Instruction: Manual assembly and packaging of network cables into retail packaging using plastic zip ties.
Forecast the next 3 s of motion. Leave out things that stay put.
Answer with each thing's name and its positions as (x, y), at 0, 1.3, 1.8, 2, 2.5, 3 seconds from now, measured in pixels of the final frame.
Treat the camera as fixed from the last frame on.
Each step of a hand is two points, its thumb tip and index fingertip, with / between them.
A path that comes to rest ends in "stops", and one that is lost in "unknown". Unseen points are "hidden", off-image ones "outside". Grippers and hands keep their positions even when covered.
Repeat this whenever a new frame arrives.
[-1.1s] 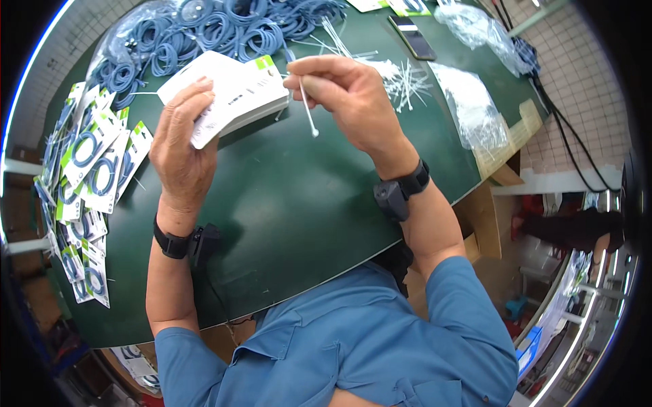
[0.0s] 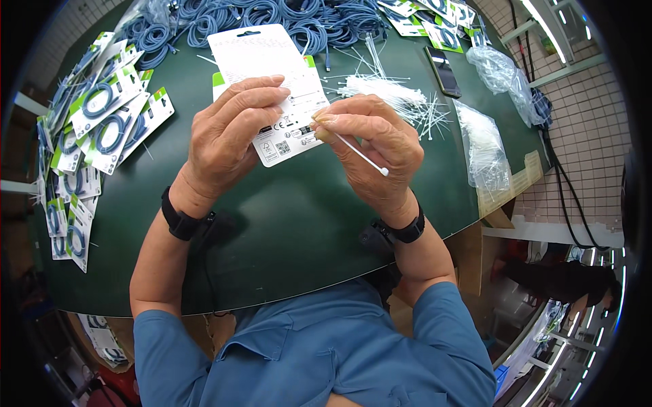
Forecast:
retail card with coiled blue cable: (270, 94) (327, 177) (289, 132) (289, 138) (303, 130) (291, 117)
white zip tie: (354, 149) (353, 138) (335, 131) (328, 128) (310, 121) (300, 131)
left hand: (282, 122)/(274, 113) (321, 169)/(322, 166) (270, 94)/(280, 82) (267, 93)/(280, 83) (298, 116)/(297, 87) (277, 101)/(279, 82)
right hand: (318, 131)/(326, 120) (329, 163)/(325, 151) (348, 110)/(361, 87) (310, 133)/(302, 125) (316, 125)/(319, 119) (297, 158)/(308, 154)

